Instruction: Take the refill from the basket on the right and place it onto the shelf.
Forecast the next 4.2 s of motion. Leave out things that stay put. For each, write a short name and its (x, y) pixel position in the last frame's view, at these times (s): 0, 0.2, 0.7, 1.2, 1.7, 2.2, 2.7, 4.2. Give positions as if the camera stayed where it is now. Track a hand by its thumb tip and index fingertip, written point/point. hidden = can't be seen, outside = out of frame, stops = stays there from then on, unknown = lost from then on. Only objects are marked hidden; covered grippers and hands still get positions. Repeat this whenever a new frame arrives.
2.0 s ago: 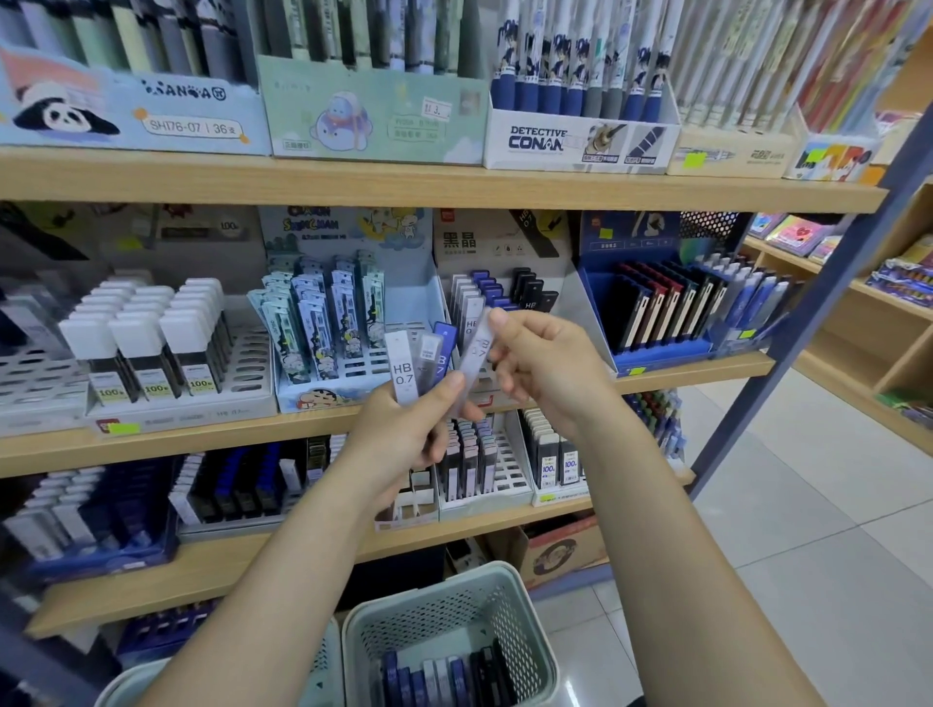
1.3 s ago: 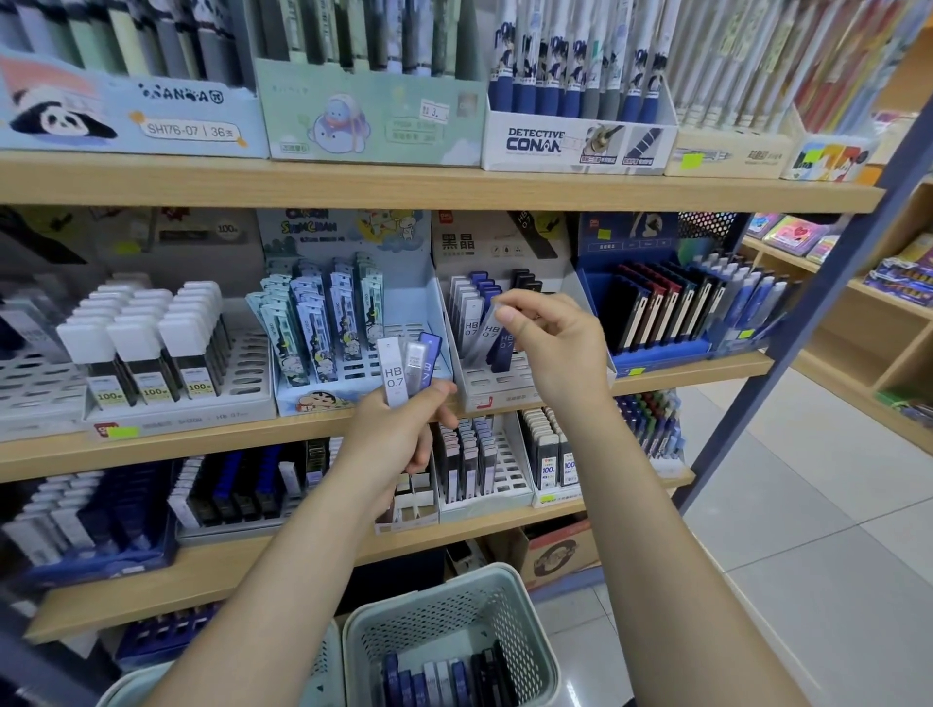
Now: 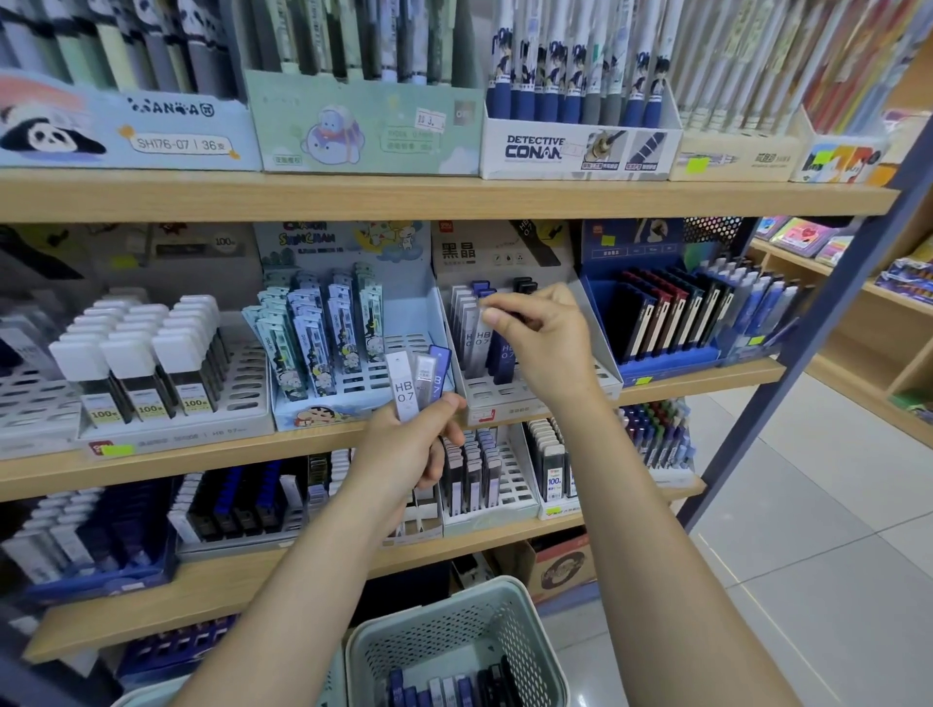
translucent grey lead refill case: (424, 380) (439, 376) (471, 392) (462, 407) (485, 374) (491, 357) (484, 354) (482, 353)
white lead refill case: (402, 386) (410, 382) (426, 384) (404, 386) (418, 386) (445, 401) (449, 408) (493, 362)
blue lead refill case: (439, 372) (442, 360) (454, 374) (432, 379) (443, 376) (435, 385) (424, 385) (446, 387)
left hand: (449, 393)/(464, 404) (452, 381)/(459, 394) (479, 396)/(473, 402) (449, 388)/(450, 416) (452, 387)/(460, 407) (436, 390)/(461, 415) (442, 394)/(454, 404) (449, 396)/(466, 396)
right hand: (488, 310)/(485, 292) (480, 316)/(480, 300) (464, 375)/(480, 385) (488, 362)/(476, 363) (510, 334)/(497, 331) (514, 333)/(498, 320) (493, 325)/(478, 320) (507, 338)/(493, 319)

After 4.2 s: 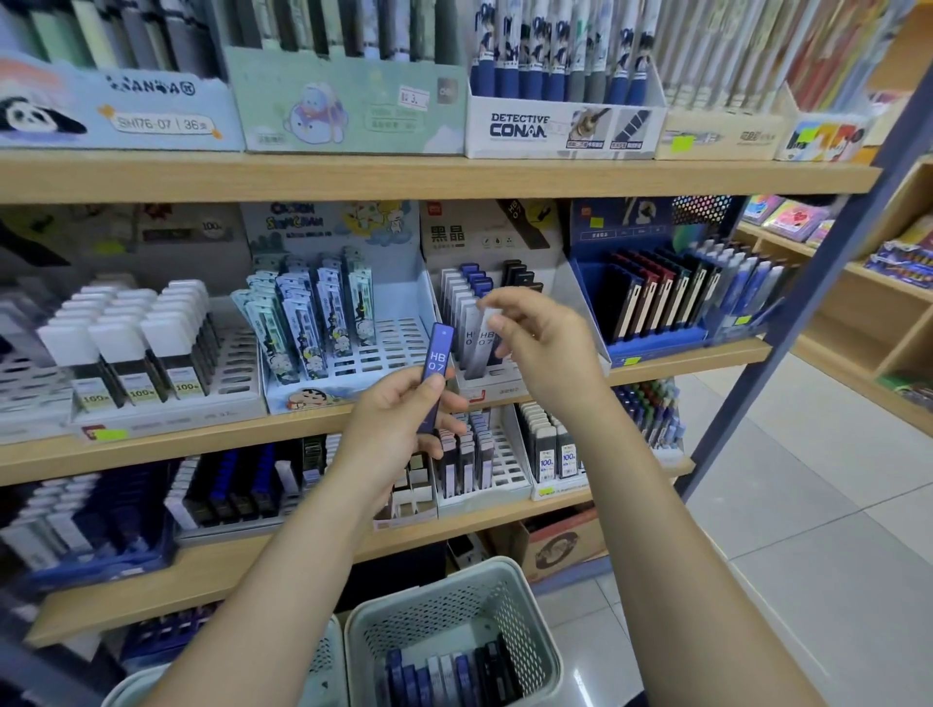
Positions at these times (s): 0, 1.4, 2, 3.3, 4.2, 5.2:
blue lead refill case: (436, 367) (505, 337) (498, 332) stops
white lead refill case: hidden hidden hidden (431, 671) (431, 671) (410, 548)
left hand: (439, 377)/(456, 376) (487, 391)/(472, 296) (469, 378)/(463, 292) (392, 705)/(347, 634) (388, 701)/(346, 639) (461, 620)/(455, 596)
right hand: (495, 319)/(481, 300) (514, 304)/(500, 315) (503, 378)/(520, 354) (428, 665)/(487, 643) (446, 673)/(471, 667) (383, 567)/(385, 570)

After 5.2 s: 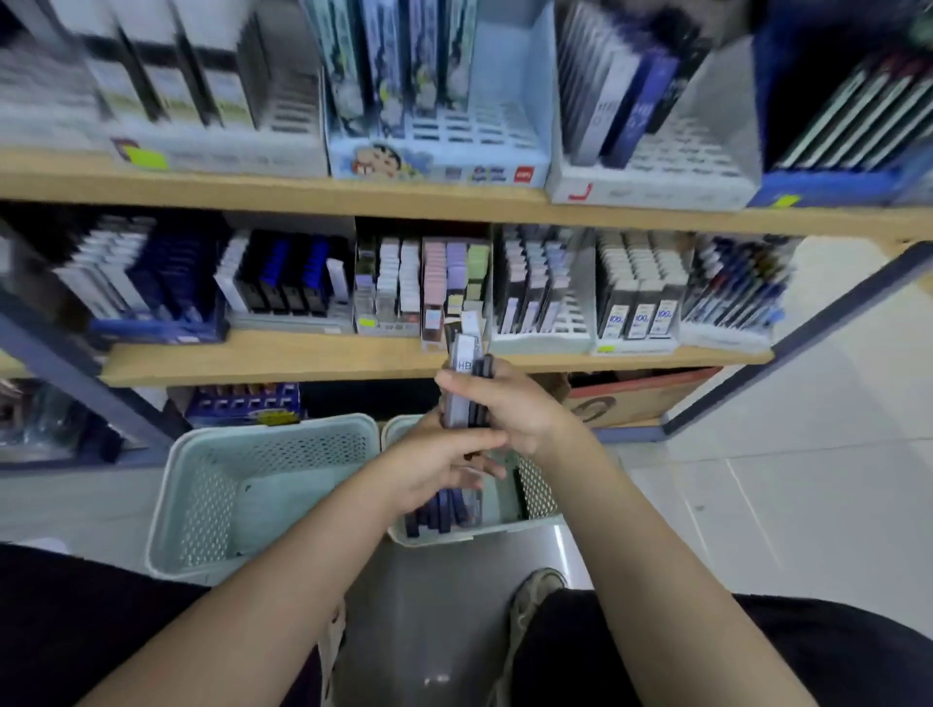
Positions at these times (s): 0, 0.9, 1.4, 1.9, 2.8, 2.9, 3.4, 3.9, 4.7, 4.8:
black lead refill case: (483, 388) (597, 172) (595, 206) (627, 217) (664, 202) (670, 204) (675, 224) (702, 147) (675, 99) (675, 99)
black lead refill case: hidden hidden (666, 175) (686, 197) (683, 159) (692, 165) (690, 126) (680, 96) (705, 81) (702, 80)
translucent grey lead refill case: hidden (595, 134) (644, 168) hidden hidden hidden hidden hidden (640, 155) (639, 152)
white lead refill case: (462, 372) (546, 188) (566, 195) (580, 220) (567, 228) (573, 231) (558, 200) (555, 179) (591, 168) (591, 166)
black lead refill case: hidden (530, 142) (560, 148) hidden hidden hidden (572, 148) (564, 126) (597, 126) (597, 122)
left hand: (507, 443)/(501, 423) (589, 245)/(611, 238) (635, 229)/(625, 229) (626, 282)/(630, 279) (622, 277)/(605, 284) (624, 283)/(612, 285) (633, 246)/(622, 248) (627, 219)/(607, 215) (656, 186)/(638, 191) (655, 185)/(637, 190)
right hand: (437, 381)/(438, 384) (574, 139)/(558, 192) (632, 170)/(627, 187) (628, 211)/(626, 166) (713, 157)/(694, 168) (714, 156)/(696, 165) (716, 159)/(683, 149) (797, 73)/(707, 106) (715, 27)/(689, 66) (713, 34)/(696, 67)

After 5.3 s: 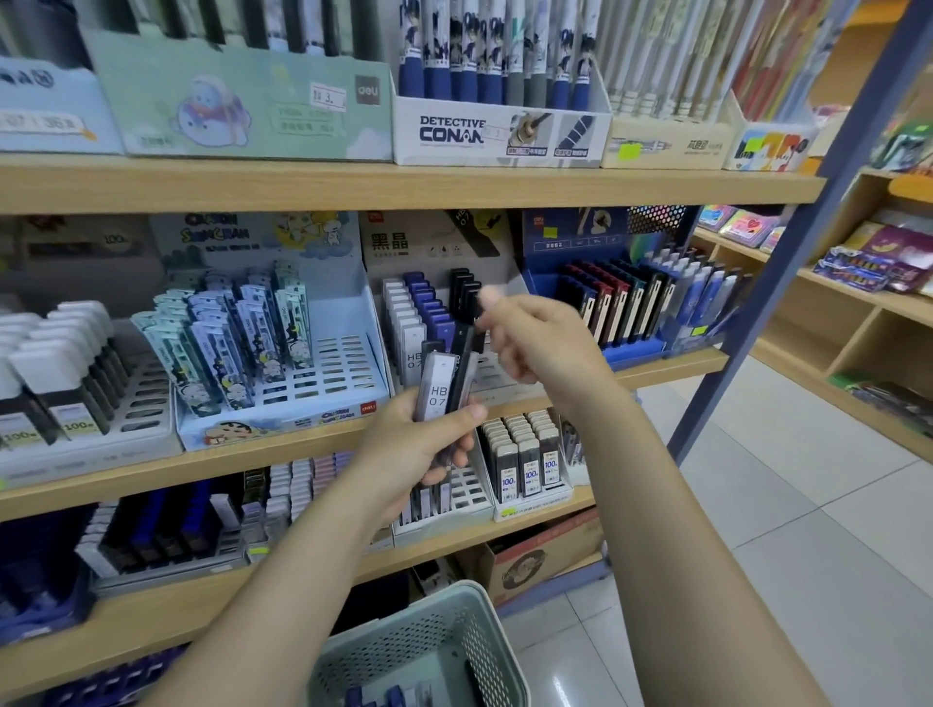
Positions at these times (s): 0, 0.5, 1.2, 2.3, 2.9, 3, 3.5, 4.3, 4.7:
black lead refill case: (462, 364) (511, 353) (520, 328) (482, 321) stops
translucent grey lead refill case: (468, 382) (442, 399) (448, 397) (462, 379) (466, 373) (465, 373) (467, 367) (496, 303) (463, 285)
white lead refill case: (437, 388) (424, 401) (431, 402) (436, 390) (399, 385) (401, 386) (405, 385) (409, 369) (382, 363)
translucent grey lead refill case: hidden hidden hidden hidden (414, 381) (416, 381) (421, 382) (424, 365) (398, 358)
black lead refill case: (429, 361) (415, 375) (420, 373) (424, 366) (392, 366) (393, 364) (389, 367) (397, 355) (369, 349)
left hand: (483, 410)/(471, 410) (473, 432)/(457, 429) (473, 418)/(466, 419) (477, 406)/(478, 404) (443, 392)/(458, 404) (449, 399)/(462, 405) (449, 397)/(442, 396) (441, 368)/(446, 371) (421, 358)/(419, 371)
right hand: (481, 293)/(484, 334) (526, 321)/(502, 320) (550, 298)/(523, 304) (510, 304)/(509, 324) (490, 341)/(476, 344) (485, 339)/(470, 342) (489, 334)/(471, 336) (527, 257)/(501, 272) (475, 253)/(478, 258)

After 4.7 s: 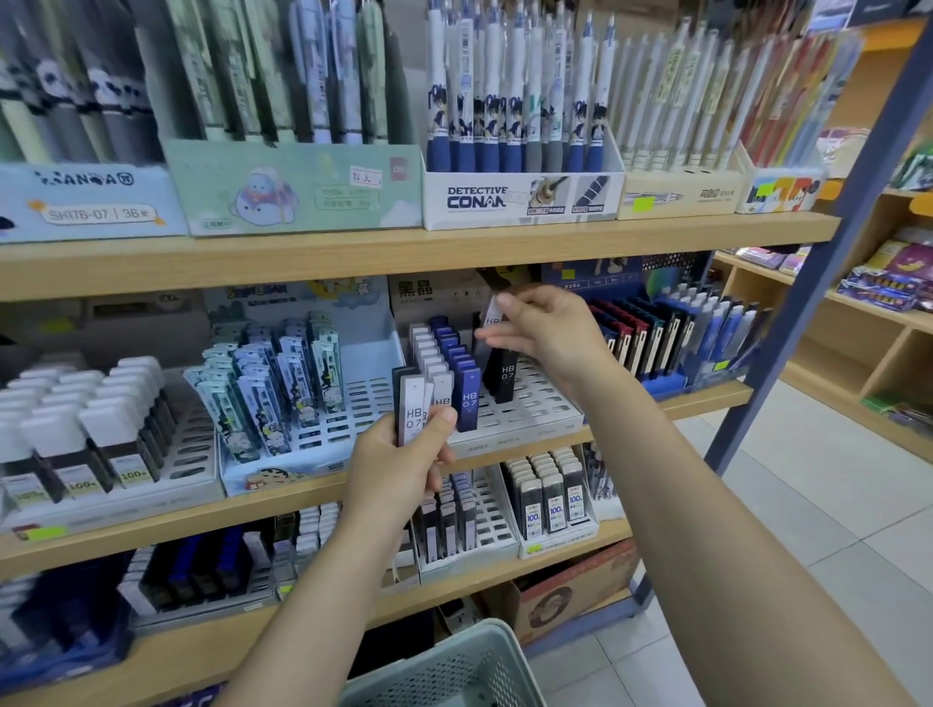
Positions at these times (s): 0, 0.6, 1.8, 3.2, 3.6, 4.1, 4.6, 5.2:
translucent grey lead refill case: (487, 329) (472, 330) (475, 335) (464, 332) stops
right hand: (498, 300)/(501, 303) (476, 310)/(477, 305) (479, 309)/(474, 305) (470, 313)/(468, 306) (451, 311)/(466, 309) (460, 318)/(462, 311) (457, 323)/(461, 309) (470, 315)/(470, 318)

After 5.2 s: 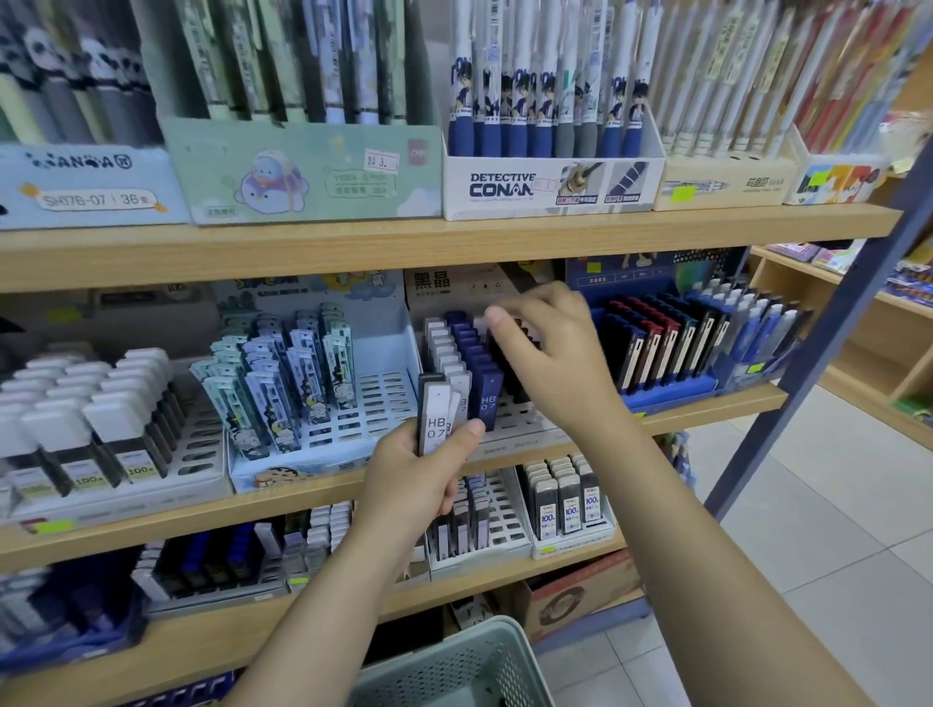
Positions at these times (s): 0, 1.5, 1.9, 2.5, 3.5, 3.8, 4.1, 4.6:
white lead refill case: (434, 418) (462, 401) (461, 397) (461, 398) (457, 396) (458, 397) (472, 397) (507, 397)
translucent grey lead refill case: (452, 413) (498, 334) (488, 333) stops
black lead refill case: (424, 405) (436, 397) (434, 396) (434, 397) (431, 397) (432, 399) (441, 392) (462, 403)
left hand: (471, 417)/(468, 430) (469, 401)/(472, 424) (464, 400)/(471, 424) (466, 401)/(471, 425) (463, 401)/(468, 424) (465, 403)/(468, 426) (471, 410)/(474, 428) (492, 411)/(499, 435)
right hand: (491, 311)/(489, 314) (507, 316)/(502, 305) (487, 324)/(483, 312) (478, 323)/(481, 328) (483, 312)/(476, 311) (475, 316)/(479, 310) (520, 312)/(514, 301) (519, 362)/(514, 368)

